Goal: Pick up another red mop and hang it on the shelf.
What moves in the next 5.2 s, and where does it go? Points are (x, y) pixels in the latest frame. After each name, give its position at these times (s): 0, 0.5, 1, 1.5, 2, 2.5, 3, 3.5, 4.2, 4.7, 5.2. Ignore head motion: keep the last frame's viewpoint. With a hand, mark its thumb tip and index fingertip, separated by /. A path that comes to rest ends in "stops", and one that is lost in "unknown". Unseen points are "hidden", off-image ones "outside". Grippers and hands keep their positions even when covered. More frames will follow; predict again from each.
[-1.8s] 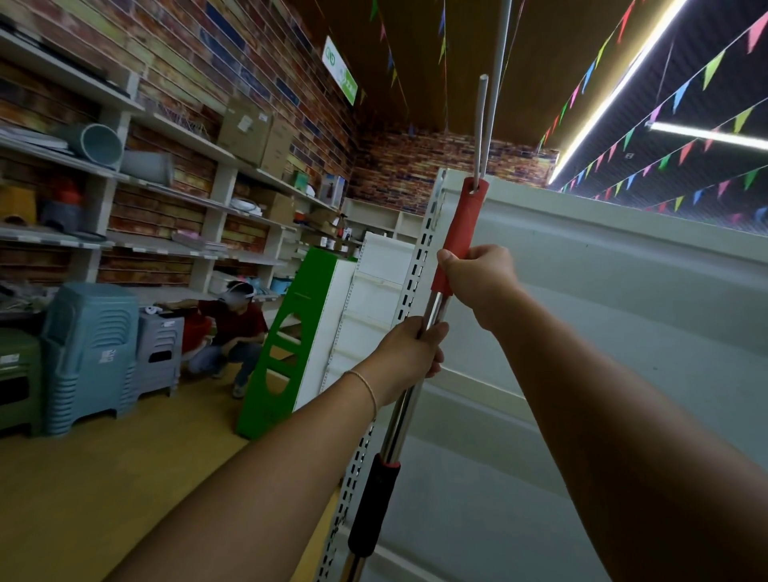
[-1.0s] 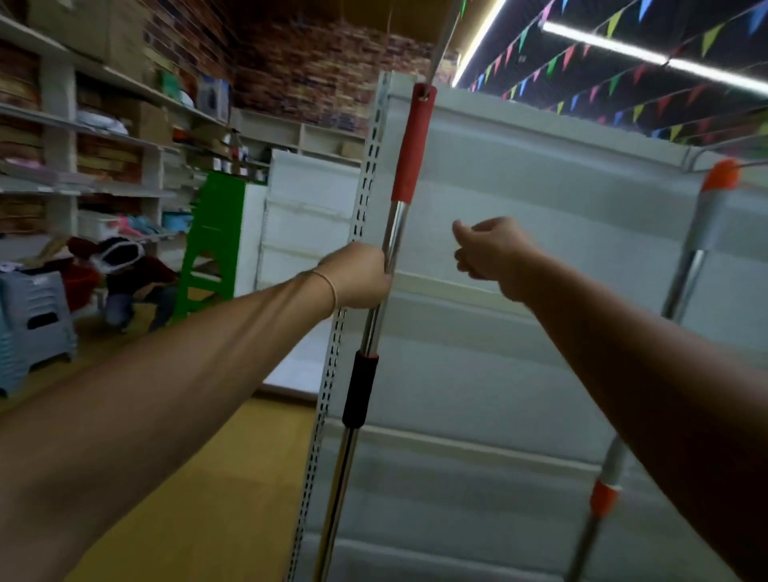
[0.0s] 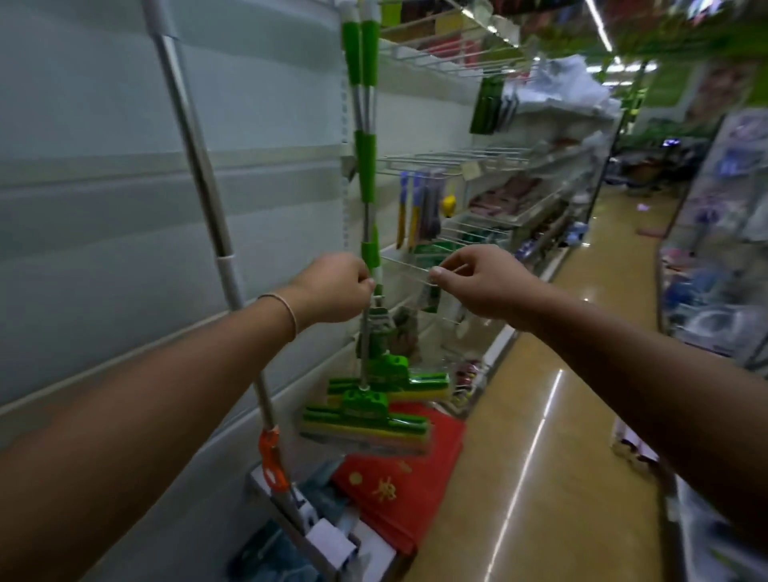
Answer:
left hand: (371, 278)/(359, 301) (574, 245)/(557, 260) (641, 228)/(626, 242) (617, 213)/(605, 222) (601, 204)/(595, 212) (632, 189)/(623, 200) (648, 191)/(638, 200) (660, 188)/(652, 193) (738, 200)/(728, 206) outside outside
right hand: (431, 267)/(435, 275) (631, 255)/(630, 264) (713, 242)/(711, 248) (687, 223)/(687, 228) (681, 209)/(681, 209) (690, 203)/(690, 206) (692, 201)/(693, 204) (701, 195)/(701, 199) outside outside outside

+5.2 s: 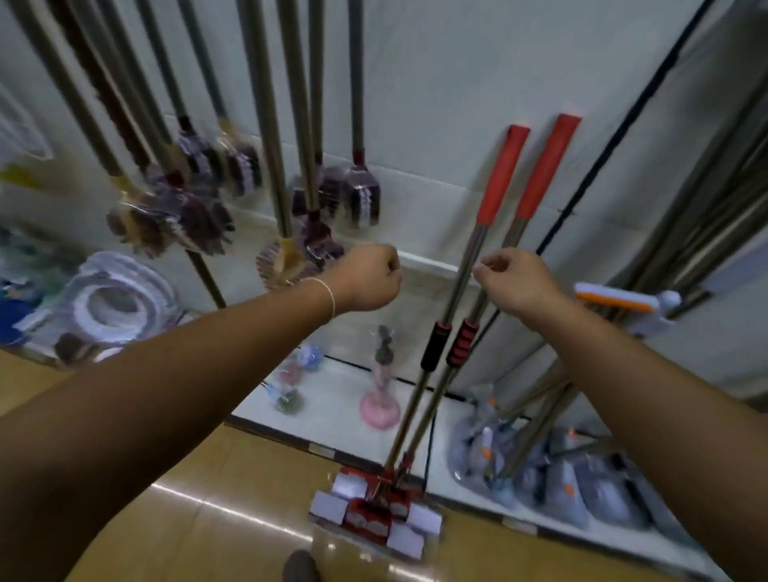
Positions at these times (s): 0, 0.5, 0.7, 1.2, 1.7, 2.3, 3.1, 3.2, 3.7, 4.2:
red mop with black grip: (436, 346) (436, 346) (436, 346) (435, 356) (423, 394) (424, 433) (396, 491) (397, 507) outside outside
left hand: (396, 271)/(394, 277) (416, 318)/(415, 320) (415, 325)/(412, 327) (409, 332)/(406, 332) (474, 333)/(463, 339) (470, 394)/(475, 398) (439, 470)/(450, 488) (443, 478)/(450, 497) outside outside
right hand: (474, 260)/(476, 270) (477, 304)/(479, 305) (464, 283)/(479, 278) (467, 240)/(468, 241) (460, 273)/(461, 276) (459, 327)/(463, 325) (421, 410)/(426, 398) (428, 434)/(432, 420) outside unknown

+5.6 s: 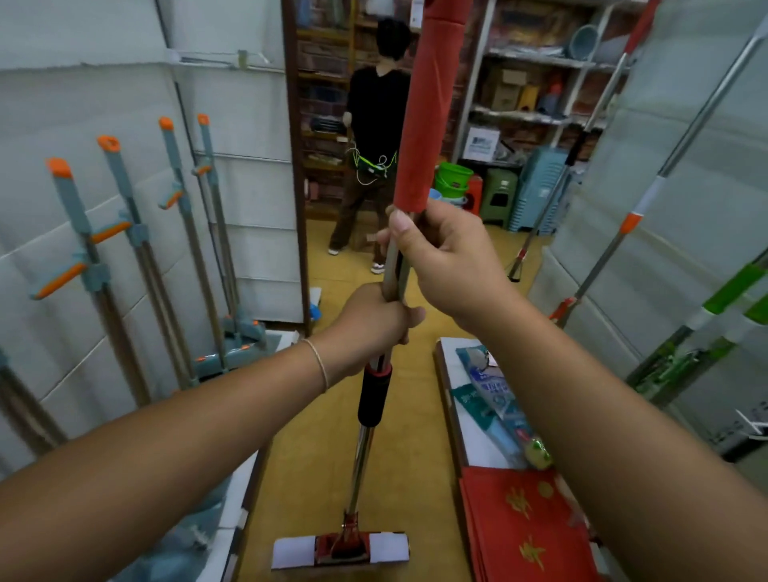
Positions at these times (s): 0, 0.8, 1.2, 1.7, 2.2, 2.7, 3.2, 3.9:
red mop with black grip: (374, 395) (420, 277) (428, 246) (435, 199) (465, 181) (503, 173) (521, 148) (521, 119)
left hand: (420, 311)/(411, 316) (456, 213)/(449, 218) (458, 192)/(450, 193) (466, 149)/(457, 156) (497, 139)/(487, 136) (539, 139)/(530, 139) (558, 110)/(556, 120) (568, 81)/(559, 88)
right hand: (395, 215)/(388, 225) (448, 142)/(444, 144) (450, 135)/(447, 139) (454, 102)/(454, 110) (489, 90)/(491, 102) (530, 78)/(535, 90) (560, 68)/(562, 69) (573, 43)/(568, 46)

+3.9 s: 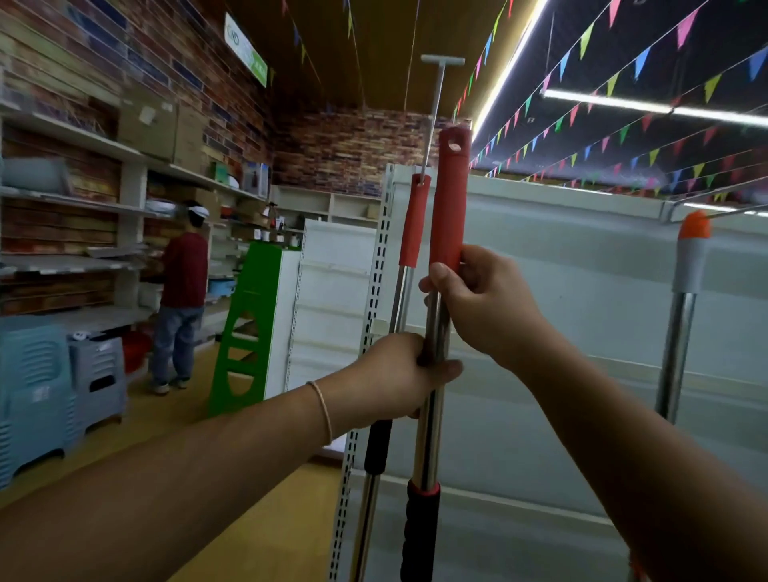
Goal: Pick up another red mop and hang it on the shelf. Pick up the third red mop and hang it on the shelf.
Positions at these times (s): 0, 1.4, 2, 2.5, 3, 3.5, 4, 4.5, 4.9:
red mop with black grip: (420, 532) (399, 469) (404, 442) (397, 437) (394, 436) (394, 436) (392, 440) (392, 440) hidden
left hand: (459, 355)/(435, 374) (430, 320)/(416, 334) (427, 315)/(407, 334) (423, 315)/(400, 334) (420, 319)/(396, 343) (420, 321)/(403, 338) (475, 353)/(455, 359) outside outside
right hand: (432, 261)/(429, 269) (410, 245)/(406, 251) (406, 246)/(416, 243) (405, 247)/(415, 247) (406, 248)/(411, 256) (405, 261)/(409, 277) (517, 336)/(516, 358) outside unknown

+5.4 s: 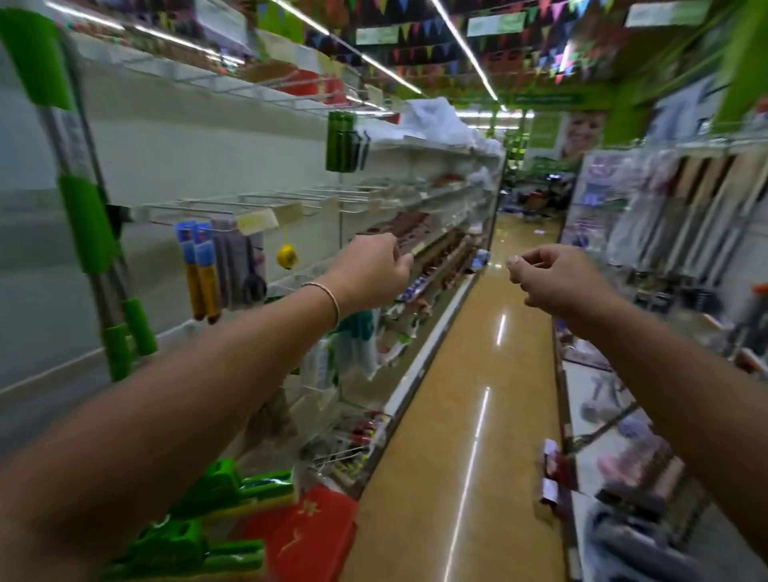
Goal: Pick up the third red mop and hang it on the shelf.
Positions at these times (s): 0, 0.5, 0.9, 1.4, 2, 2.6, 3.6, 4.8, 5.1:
left hand: (410, 251)/(394, 263) (451, 221)/(438, 235) (464, 226)/(454, 238) (488, 226)/(480, 235) (503, 220)/(497, 226) (518, 204)/(517, 208) (606, 210)/(604, 213) (696, 273)/(701, 276) (697, 304)/(700, 307)
right hand: (505, 256)/(505, 272) (529, 230)/(530, 242) (531, 227)/(530, 236) (540, 235)/(542, 239) (542, 224)/(544, 229) (549, 206)/(551, 211) (635, 210)/(639, 215) (723, 272)/(731, 282) (737, 305)/(752, 317)

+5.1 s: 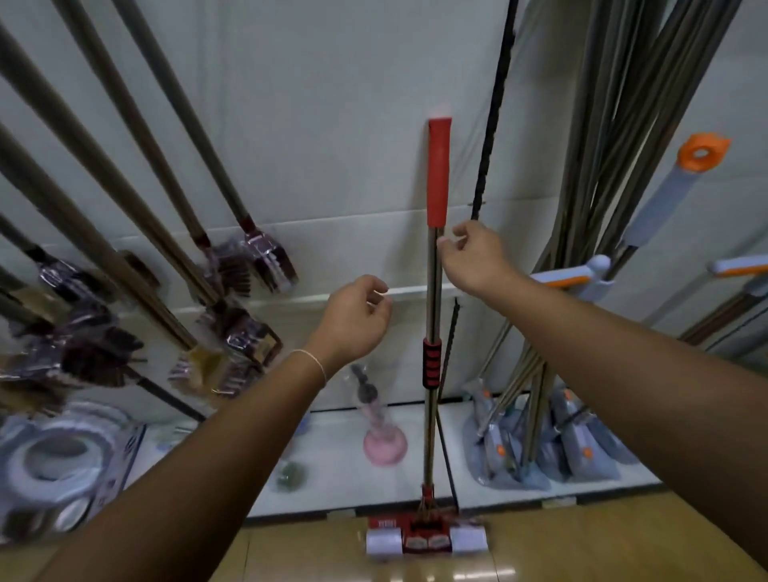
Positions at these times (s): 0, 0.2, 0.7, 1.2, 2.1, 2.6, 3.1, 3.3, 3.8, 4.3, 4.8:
red mop with red-and-black striped grip: (431, 364) (431, 364) (432, 373) (444, 408) (448, 548) outside outside outside hidden hidden outside
left hand: (390, 295)/(386, 291) (400, 310)/(399, 306) (414, 320)/(410, 317) (452, 341)/(456, 340) (490, 493)/(496, 487) outside unknown
right hand: (440, 234)/(454, 229) (433, 241)/(445, 239) (422, 243)/(424, 246) (433, 283)/(441, 288) (462, 448)/(467, 432) outside unknown

